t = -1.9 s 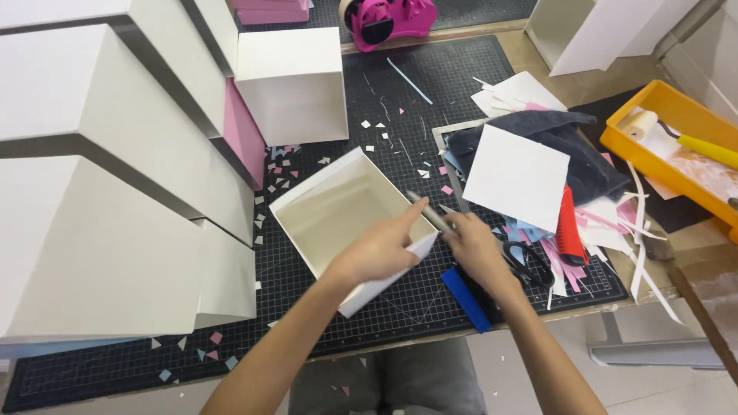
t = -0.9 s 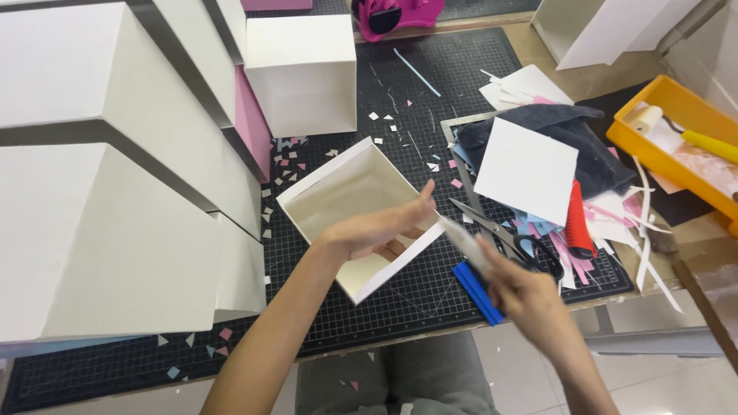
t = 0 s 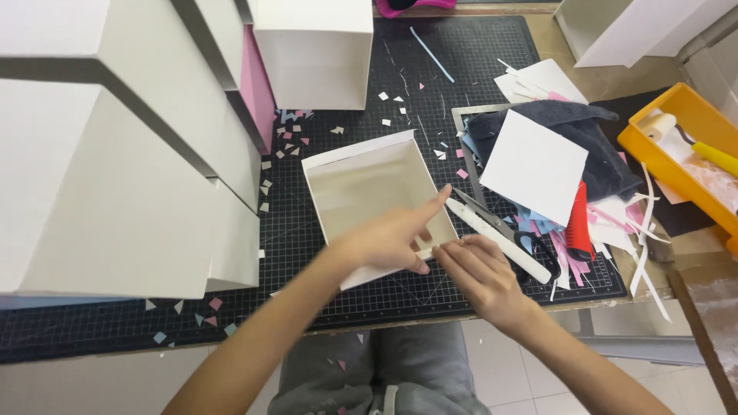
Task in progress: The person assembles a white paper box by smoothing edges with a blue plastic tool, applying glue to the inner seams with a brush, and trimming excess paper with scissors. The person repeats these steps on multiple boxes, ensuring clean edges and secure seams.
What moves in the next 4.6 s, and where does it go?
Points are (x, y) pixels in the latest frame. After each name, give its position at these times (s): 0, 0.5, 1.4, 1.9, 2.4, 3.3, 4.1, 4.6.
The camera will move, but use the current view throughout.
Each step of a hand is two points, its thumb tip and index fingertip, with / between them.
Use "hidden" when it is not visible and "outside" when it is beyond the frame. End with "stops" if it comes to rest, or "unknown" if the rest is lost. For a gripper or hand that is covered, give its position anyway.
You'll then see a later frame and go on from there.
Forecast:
white bone folder: (498, 241) (498, 241) (498, 241) (514, 215) (424, 296) (397, 305) (465, 175) (473, 193)
left hand: (427, 273)/(450, 188) (422, 259)/(422, 258) (347, 279)/(345, 280) (414, 322)/(398, 267) (412, 301)/(395, 240) (390, 283)/(395, 256) (408, 297)/(396, 250) (398, 277)/(418, 253)
right hand: (444, 261)/(430, 257) (445, 248)/(431, 252) (413, 263)/(387, 265) (505, 229)/(514, 210) (430, 312)/(426, 255) (395, 325)/(404, 274) (471, 184)/(466, 156) (475, 191)/(456, 176)

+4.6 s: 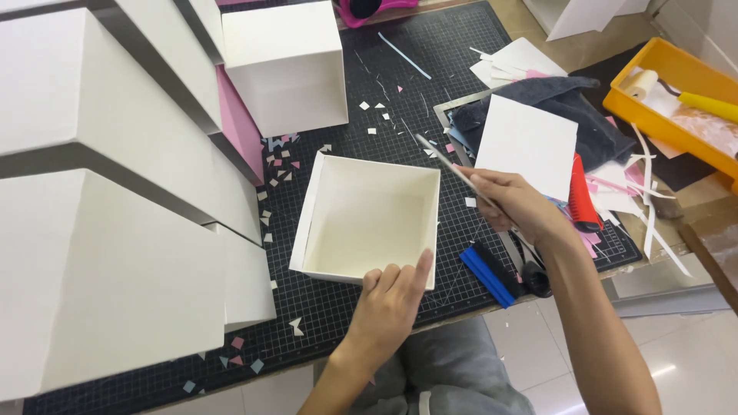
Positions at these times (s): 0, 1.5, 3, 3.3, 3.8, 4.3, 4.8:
open white paper box: (367, 221) (353, 231) (357, 228) (357, 226) (376, 214) (355, 181) (380, 193)
white bone folder: (470, 184) (453, 222) (463, 230) (466, 226) (509, 258) (493, 250) (441, 301)
left hand: (412, 280)/(427, 254) (424, 239)/(433, 247) (446, 239)/(426, 251) (441, 239)/(427, 248) (397, 255)/(375, 253) (344, 233)/(284, 209) (386, 265)/(303, 209)
right hand: (472, 182)/(451, 169) (459, 255)/(454, 224) (467, 262)/(462, 228) (469, 257)/(470, 224) (529, 247)/(488, 238) (493, 270)/(492, 230) (421, 289)/(414, 277)

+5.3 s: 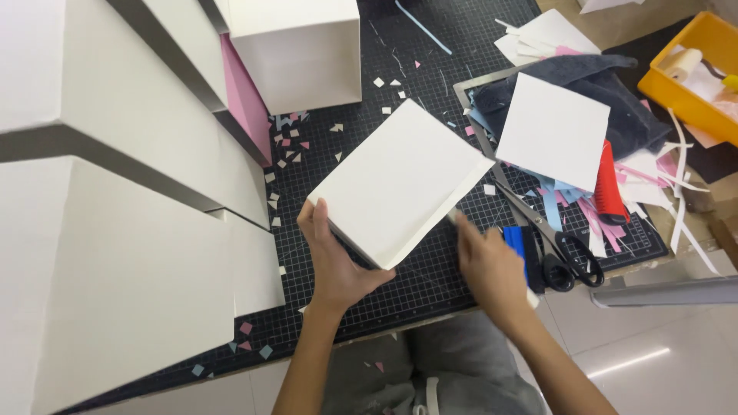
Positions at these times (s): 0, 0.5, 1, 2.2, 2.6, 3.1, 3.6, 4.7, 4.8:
white bone folder: (490, 256) (449, 315) (494, 261) (468, 281) (451, 295) (450, 297) (497, 246) (494, 239) (476, 257)
left hand: (404, 265)/(319, 200) (402, 266)/(320, 203) (405, 266)/(324, 200) (393, 259)/(322, 191) (398, 251)/(327, 190) (317, 204)/(365, 201) (407, 257)/(332, 200) (403, 256)/(321, 201) (403, 256)/(320, 201)
right hand: (460, 237)/(456, 220) (412, 294)/(400, 271) (465, 239)/(462, 223) (450, 263)/(428, 230) (429, 296)/(405, 270) (429, 305)/(410, 287) (468, 236)/(463, 215) (478, 231)/(459, 208) (463, 263)/(446, 233)

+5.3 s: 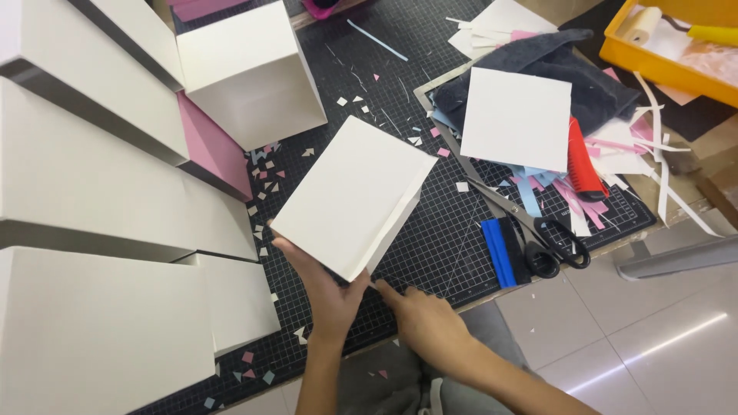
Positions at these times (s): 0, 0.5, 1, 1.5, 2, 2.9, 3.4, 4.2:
open white paper box: (353, 198) (358, 224) (374, 238) (368, 241) (369, 236) (369, 236) (359, 240) (374, 236)
white bone folder: (421, 317) (472, 364) (517, 277) (447, 354) (522, 226) (488, 252) (488, 252) (509, 216)
left hand: (367, 259)/(273, 244) (399, 160)/(408, 179) (442, 262)/(454, 189) (414, 211)/(446, 187) (431, 294)/(451, 201) (430, 258)/(433, 271) (372, 305)/(379, 307) (399, 320)/(390, 328)
right hand: (408, 313)/(378, 281) (465, 369)/(437, 356) (519, 282)/(512, 254) (432, 347)/(418, 322) (509, 208)/(502, 196) (455, 247)/(432, 257) (439, 258)/(420, 266) (517, 222)/(517, 193)

